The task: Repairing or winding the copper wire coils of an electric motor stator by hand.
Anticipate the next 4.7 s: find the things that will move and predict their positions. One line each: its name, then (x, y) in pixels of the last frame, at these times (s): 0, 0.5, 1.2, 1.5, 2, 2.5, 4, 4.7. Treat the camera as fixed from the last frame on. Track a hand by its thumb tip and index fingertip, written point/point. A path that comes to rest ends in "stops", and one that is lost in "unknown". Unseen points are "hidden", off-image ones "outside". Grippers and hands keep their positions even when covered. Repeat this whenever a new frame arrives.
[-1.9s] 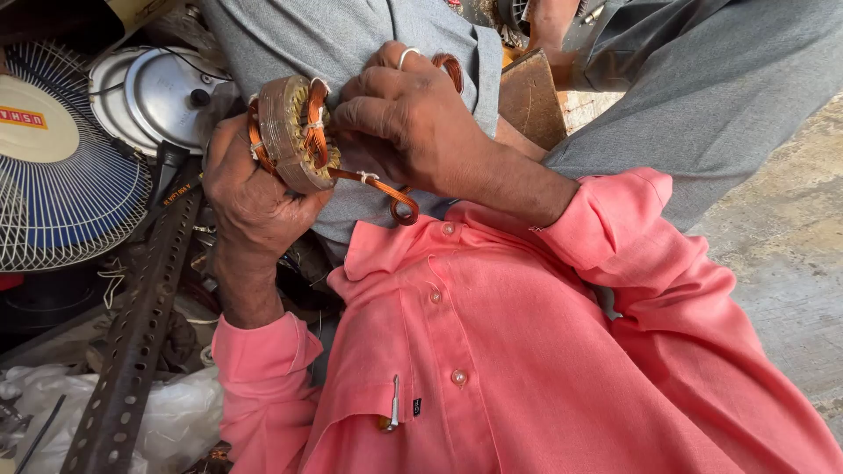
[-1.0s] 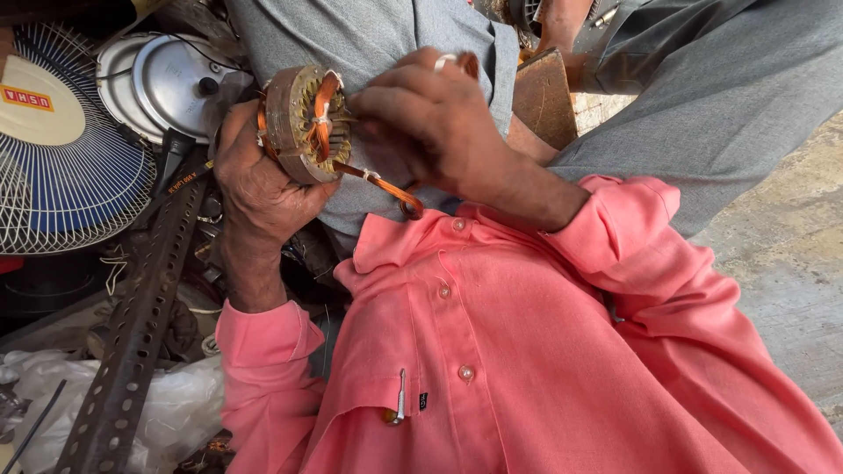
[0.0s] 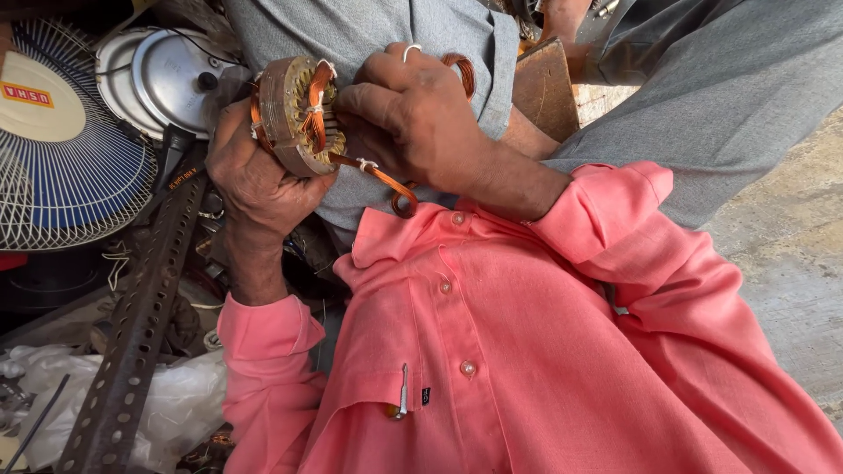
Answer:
motor stator with copper wire coils: (298, 116) (300, 105) (293, 142) (305, 128) (331, 154) (314, 81) (345, 81) (394, 11)
left hand: (342, 141)/(312, 108) (342, 130)/(308, 93) (326, 179)/(294, 111) (316, 177)/(265, 57) (381, 200)/(278, 77) (393, 81)/(269, 47) (410, 90)/(272, 1) (356, 91)/(357, 88)
right hand: (342, 128)/(339, 103) (362, 139)/(340, 102) (353, 168)/(329, 135) (368, 153)/(339, 122) (415, 180)/(393, 121) (360, 120)/(344, 31) (417, 154)/(400, 57) (440, 57)/outside

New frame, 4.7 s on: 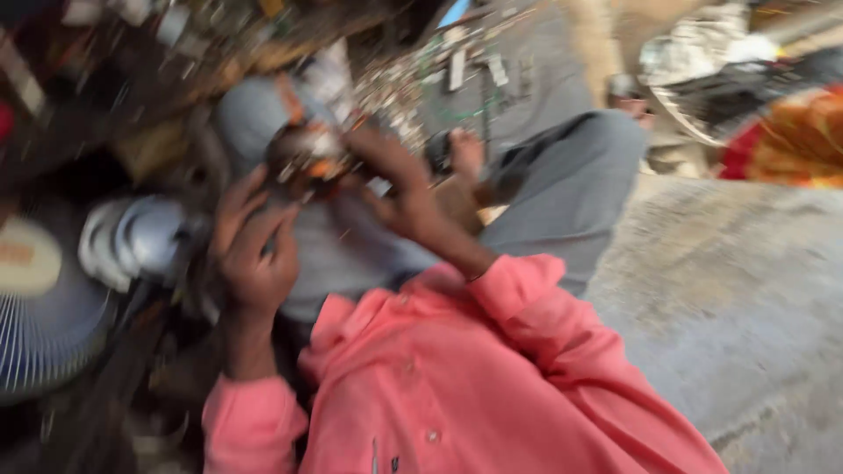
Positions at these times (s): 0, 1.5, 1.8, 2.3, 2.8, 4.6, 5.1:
motor stator with copper wire coils: (310, 158) hidden (314, 171) (309, 171) (304, 173) hidden (318, 174)
left hand: (287, 208)/(287, 205) (307, 190)/(310, 194) (319, 201)/(320, 206) (329, 237)/(323, 239) (262, 213)/(254, 204) (337, 195)/(318, 200) (274, 232)/(264, 231)

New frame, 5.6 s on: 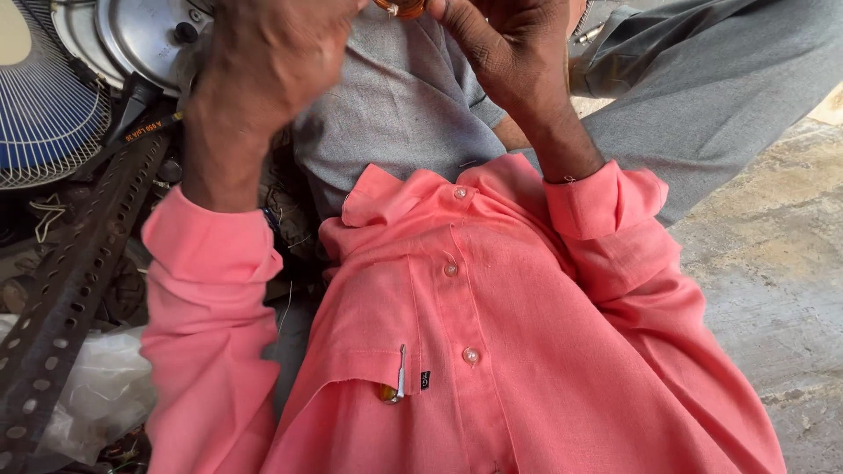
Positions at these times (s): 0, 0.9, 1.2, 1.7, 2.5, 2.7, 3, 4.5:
motor stator with copper wire coils: (400, 7) (621, 53) (573, 88) (554, 96) (586, 72) (586, 72) (577, 77) (628, 102)
left hand: (353, 10)/outside (597, 90)/(606, 63) (553, 105)/(550, 94) (549, 106)/(551, 88) (563, 130)/(555, 106) (555, 127)/(543, 121) (542, 147)/(543, 138) (588, 143)/(620, 107)
right hand: (439, 11)/outside (597, 125)/(602, 90) (577, 129)/(562, 114) (565, 120)/(544, 113) (573, 121)/(570, 101) (575, 119)/(573, 106) (568, 123)/(566, 108) (612, 166)/(628, 148)

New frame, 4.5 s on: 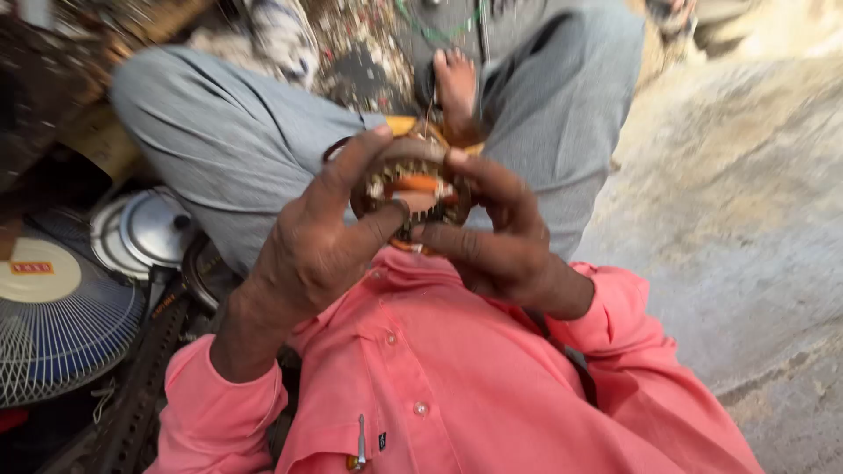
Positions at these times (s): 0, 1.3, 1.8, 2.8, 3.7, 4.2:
motor stator with copper wire coils: (411, 194) (283, 143) (249, 150) (254, 162) (315, 118) (271, 164)
left hand: (401, 229)/(403, 201) (286, 202)/(298, 167) (252, 192)/(251, 174) (270, 212)/(259, 195) (297, 136)/(270, 98) (236, 173)/(277, 115)
right hand: (429, 237)/(421, 226) (321, 193)/(315, 179) (287, 207)/(278, 191) (293, 204)/(278, 190) (333, 175)/(330, 169) (366, 259)/(346, 229)

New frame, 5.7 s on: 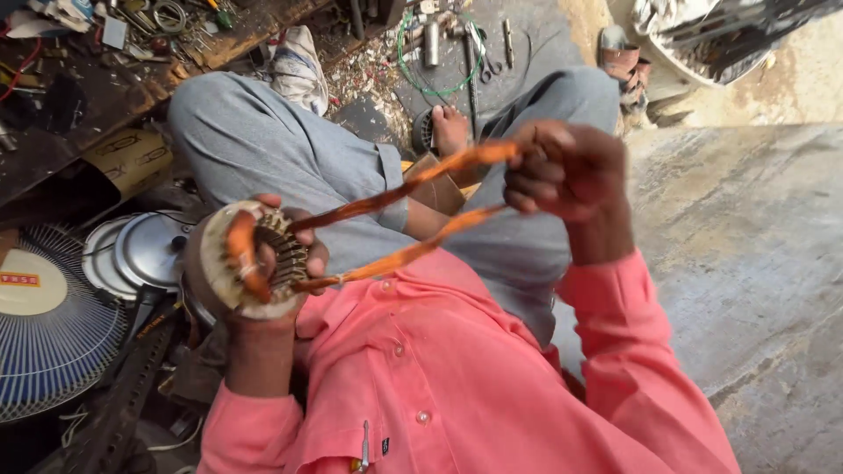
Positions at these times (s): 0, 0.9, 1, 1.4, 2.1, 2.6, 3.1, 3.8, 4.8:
motor stator with copper wire coils: (248, 261) (303, 257) (291, 264) (290, 244) (283, 228) (264, 249) (257, 255) (277, 268) (291, 293)
left hand: (269, 244)/(287, 210) (281, 242)/(308, 198) (252, 245)/(303, 200) (261, 234)/(302, 199) (298, 225)/(240, 198) (261, 244)/(274, 241) (244, 253)/(263, 238) (292, 268)/(282, 259) (309, 296)/(290, 285)
right hand: (550, 152)/(525, 169) (393, 253)/(367, 232) (392, 238)/(358, 212) (364, 215)/(338, 207) (340, 235)/(330, 231) (312, 202)/(291, 216) (318, 246)/(306, 240) (311, 285)/(296, 257) (339, 283)/(323, 268)

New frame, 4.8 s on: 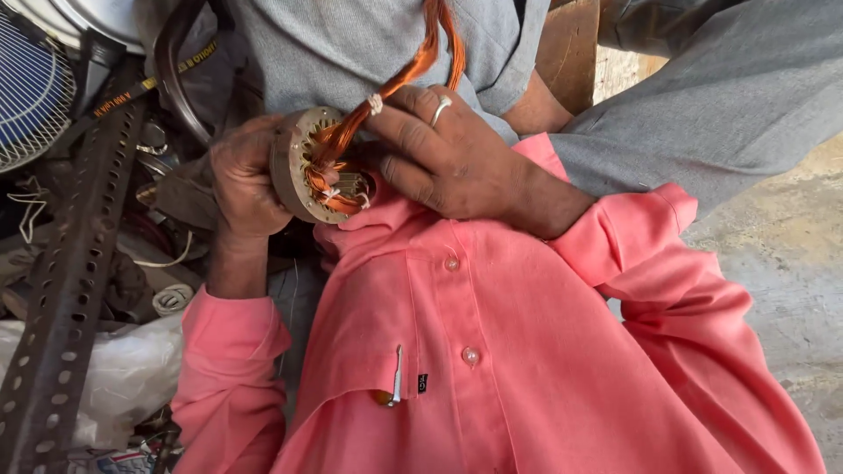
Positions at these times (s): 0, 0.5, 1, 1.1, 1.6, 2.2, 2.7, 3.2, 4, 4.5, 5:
left hand: (341, 173)/(318, 149) (335, 177)/(315, 144) (346, 174)/(326, 141) (348, 175)/(325, 139) (335, 178)/(314, 150) (333, 179)/(302, 167) (334, 172)/(316, 142) (345, 177)/(318, 144) (346, 174)/(302, 141) (331, 158)/(300, 142) (313, 152)/(286, 138)
right hand: (393, 178)/(378, 150) (389, 184)/(378, 156) (379, 160)/(358, 131) (377, 160)/(354, 131) (378, 178)/(361, 140) (365, 177)/(347, 158) (368, 183)/(372, 163) (366, 177)/(354, 153) (378, 177)/(367, 159) (377, 175)/(377, 156) (404, 232)/(367, 192)

